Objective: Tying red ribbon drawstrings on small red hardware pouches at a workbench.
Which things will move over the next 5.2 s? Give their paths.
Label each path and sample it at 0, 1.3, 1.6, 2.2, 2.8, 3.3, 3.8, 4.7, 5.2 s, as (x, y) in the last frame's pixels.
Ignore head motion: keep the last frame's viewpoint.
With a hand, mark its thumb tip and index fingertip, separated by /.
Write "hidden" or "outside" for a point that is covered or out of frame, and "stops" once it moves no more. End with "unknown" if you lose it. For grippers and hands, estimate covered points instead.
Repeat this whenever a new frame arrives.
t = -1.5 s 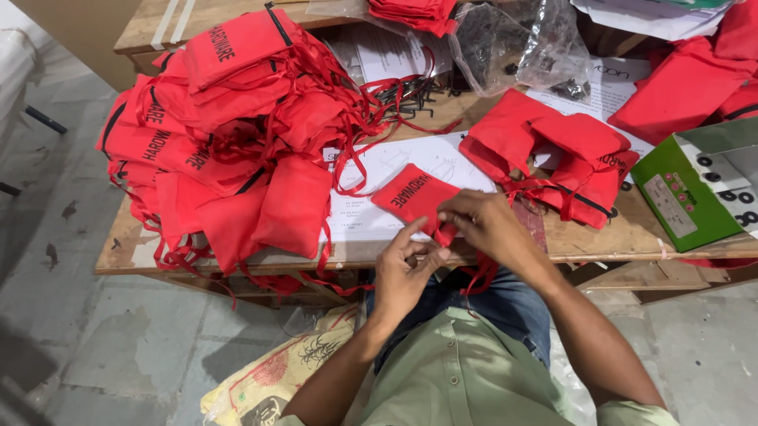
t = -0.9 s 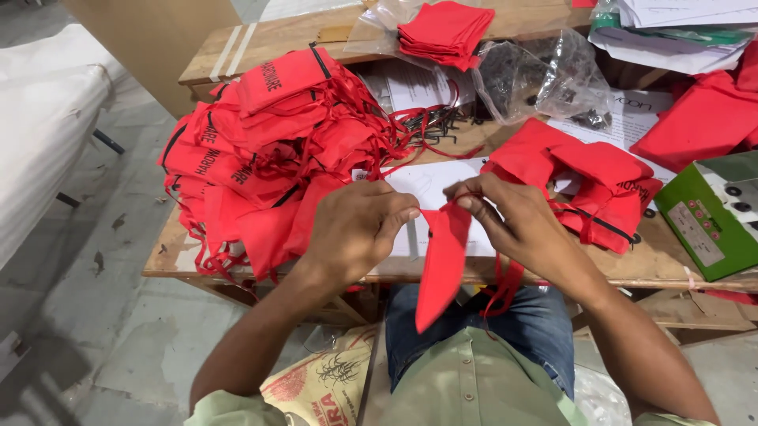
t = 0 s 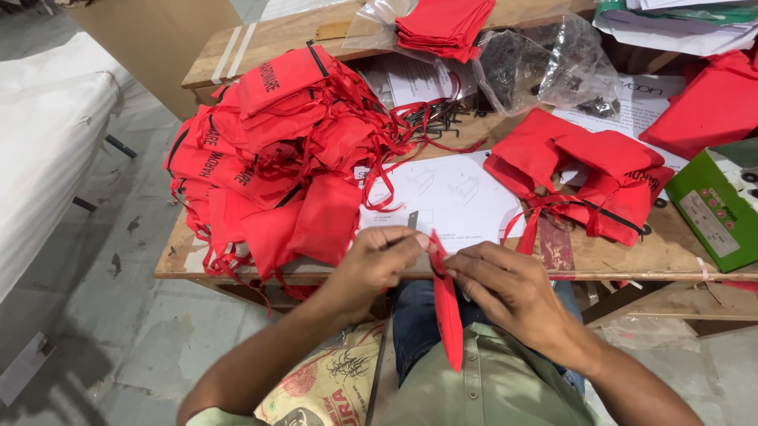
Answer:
red HARDWARE zip pouch: (448, 305) (467, 318) (462, 293) (462, 284) (468, 278) (456, 287) (473, 323) (508, 334) (525, 343)
long red ribbon: (431, 239) (446, 267) (432, 262) (457, 259) (460, 266) (467, 263) (465, 281) (466, 286) (489, 286)
left hand: (423, 243)/(435, 259) (440, 271)/(444, 256) (436, 265)/(439, 258) (445, 261)/(454, 263) (443, 276)/(447, 262) (451, 265)/(463, 265) (467, 285)/(467, 271) (476, 281)/(473, 269) (474, 282)/(481, 282)
right hand: (462, 279)/(450, 259) (450, 259)/(441, 267) (452, 281)/(447, 240) (473, 271)/(469, 252) (505, 271)/(496, 256) (488, 303)/(471, 277) (483, 271)/(475, 265) (481, 291)/(475, 266) (498, 301)/(504, 282)

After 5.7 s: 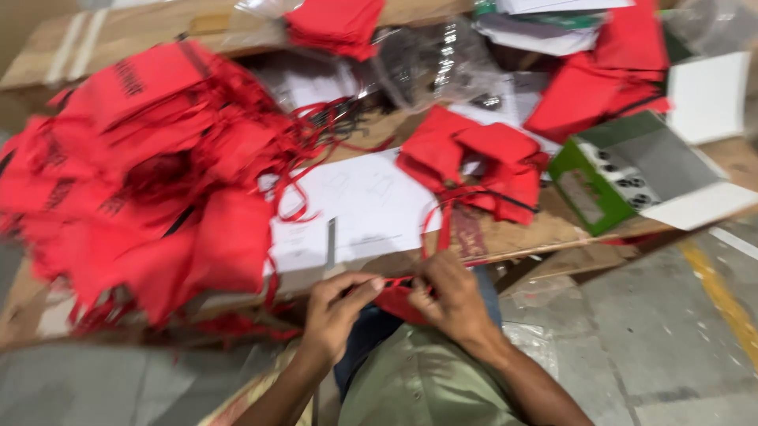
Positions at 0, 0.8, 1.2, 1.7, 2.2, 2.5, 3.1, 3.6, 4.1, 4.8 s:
red HARDWARE zip pouch: (400, 301) (345, 209) (346, 167) (370, 186) stops
metal cutter blade: (330, 243) (330, 243) (330, 243) (333, 243) (356, 276) (392, 299) (437, 333) (428, 326) stops
long red ribbon: (388, 283) (347, 270) (365, 294) (410, 273) (397, 331) (431, 342) (462, 328) (452, 322) (428, 323) (409, 320)
left hand: (376, 285)/(379, 282) (338, 285)/(352, 279) (356, 307)/(366, 301) (408, 289)/(415, 268) (397, 357)/(405, 333) (430, 371)/(432, 351) (442, 362)/(456, 286) (428, 364)/(418, 253) (408, 344)/(408, 311) (413, 329)/(401, 322)
right hand: (417, 286)/(422, 277) (406, 168)/(379, 151) (381, 208)/(373, 200) (337, 302)/(330, 253) (374, 301)/(367, 284) (430, 306)/(424, 298) (480, 338)/(474, 329) (474, 325)/(470, 318) (466, 324)/(464, 318) (465, 320)/(465, 317)

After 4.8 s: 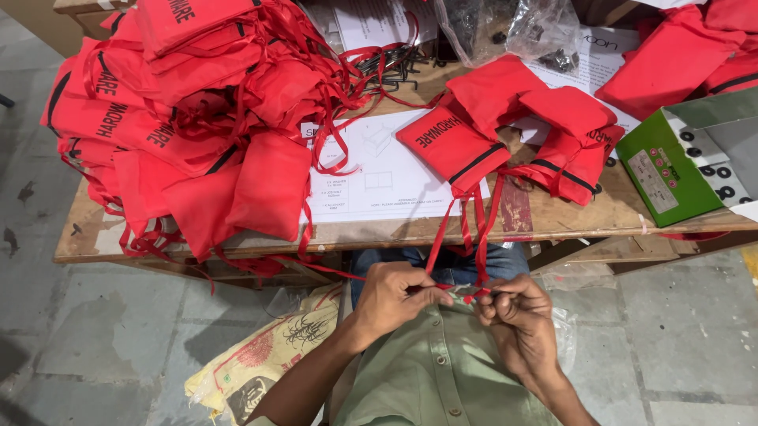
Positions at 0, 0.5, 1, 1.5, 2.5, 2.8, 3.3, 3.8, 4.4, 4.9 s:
metal cutter blade: (462, 295) (554, 245) (368, 182) (373, 189) stops
long red ribbon: (445, 288) (294, 290) (356, 283) (431, 262) (438, 280) (438, 283) (441, 297) (435, 275) (461, 289) (468, 268)
left hand: (449, 298)/(437, 288) (325, 319)/(312, 262) (358, 303)/(347, 255) (429, 273)/(438, 271) (422, 283)/(440, 268) (433, 284)/(429, 275) (422, 274)/(438, 261) (423, 288)/(428, 294) (446, 290)/(456, 273) (523, 200)/(499, 217)
right hand: (505, 297)/(505, 293) (587, 273)/(590, 271) (391, 213)/(377, 182) (443, 262)/(431, 255) (450, 282)/(438, 283) (446, 287)/(437, 277) (456, 283)/(448, 278) (449, 305)/(441, 281) (458, 284)/(452, 282) (478, 274)/(486, 268)

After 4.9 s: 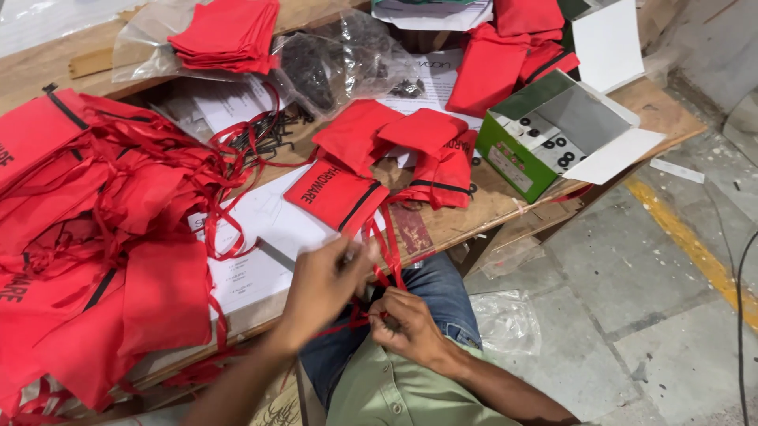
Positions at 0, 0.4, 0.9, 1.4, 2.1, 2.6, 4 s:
red HARDWARE zip pouch: (483, 73) (481, 71) (478, 39) (309, 198) (298, 266) (298, 267) (308, 264)
long red ribbon: (361, 319) (392, 312) (381, 310) (344, 331) (361, 343) (351, 344) (344, 348)
left hand: (375, 245)/(364, 266) (468, 85)/(462, 66) (444, 64)/(455, 56) (292, 239)/(277, 237) (306, 331)/(294, 299) (325, 332)/(325, 309) (332, 326)/(333, 312)
right hand: (373, 320)/(376, 313) (384, 320)/(397, 313) (394, 313)/(390, 304) (375, 286)/(369, 284) (334, 282)/(330, 280) (339, 286)/(336, 284) (358, 331)/(354, 323)

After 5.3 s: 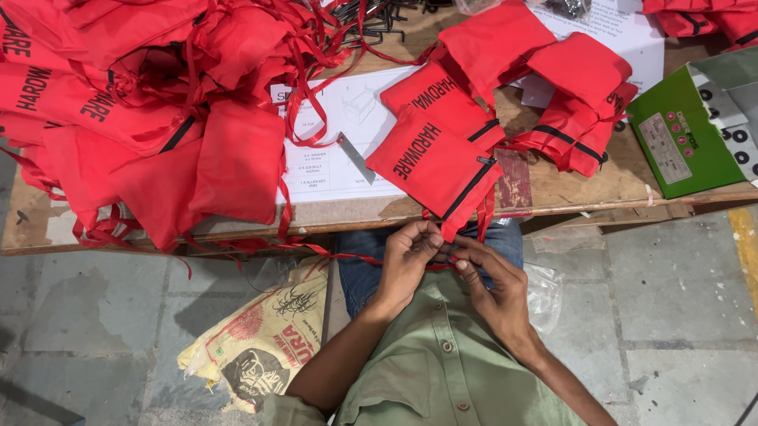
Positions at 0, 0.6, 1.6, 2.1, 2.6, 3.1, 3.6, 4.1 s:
red HARDWARE zip pouch: (432, 167) (433, 166) (431, 166) (431, 167) (428, 163) (432, 158) (438, 155) (428, 143)
long red ribbon: (438, 265) (458, 260) (448, 253) (448, 260) (439, 255) (438, 259) (438, 246) (423, 206)
left hand: (440, 236)/(441, 234) (436, 231)/(443, 227) (439, 232)/(442, 230) (438, 235)/(434, 218) (433, 233)/(435, 223) (435, 236)/(441, 233) (436, 237)/(434, 219) (415, 215)/(415, 200)
right hand: (458, 263)/(458, 252) (469, 246)/(467, 237) (460, 248)/(457, 232) (462, 240)/(490, 190) (456, 229)/(496, 165) (447, 234)/(456, 194) (439, 238)/(441, 218) (448, 187)/(430, 175)

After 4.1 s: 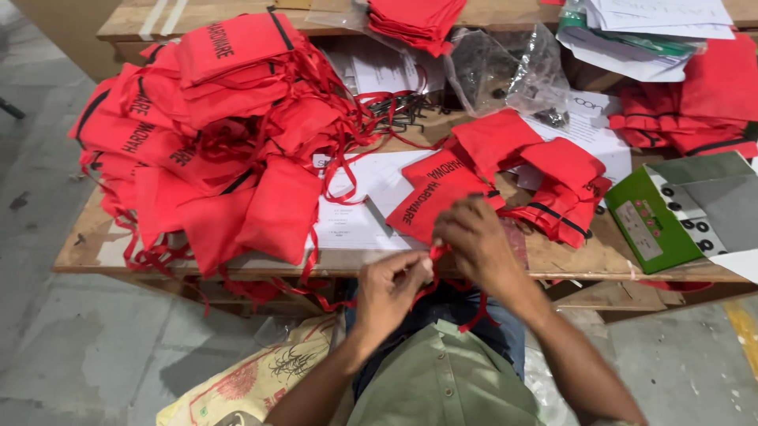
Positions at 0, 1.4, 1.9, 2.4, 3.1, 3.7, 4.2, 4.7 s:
red HARDWARE zip pouch: (441, 207) (443, 302) (417, 312) (443, 303) (443, 311) (441, 332) (461, 314) (470, 338)
long red ribbon: (434, 256) (421, 291) (423, 287) (422, 303) (436, 295) (445, 303) (438, 303) (457, 306)
left hand: (427, 263)/(427, 253) (408, 292)/(406, 300) (410, 286)/(422, 280) (407, 310)/(406, 304) (437, 307)/(439, 298) (447, 313)/(444, 301) (448, 309)/(457, 298) (456, 310)/(464, 296)
right hand: (455, 242)/(441, 228) (441, 299)/(446, 290) (428, 311)/(427, 300) (444, 300)/(446, 295) (446, 310)/(448, 299) (453, 291)/(451, 287) (467, 290)/(459, 291) (466, 296)/(454, 295)

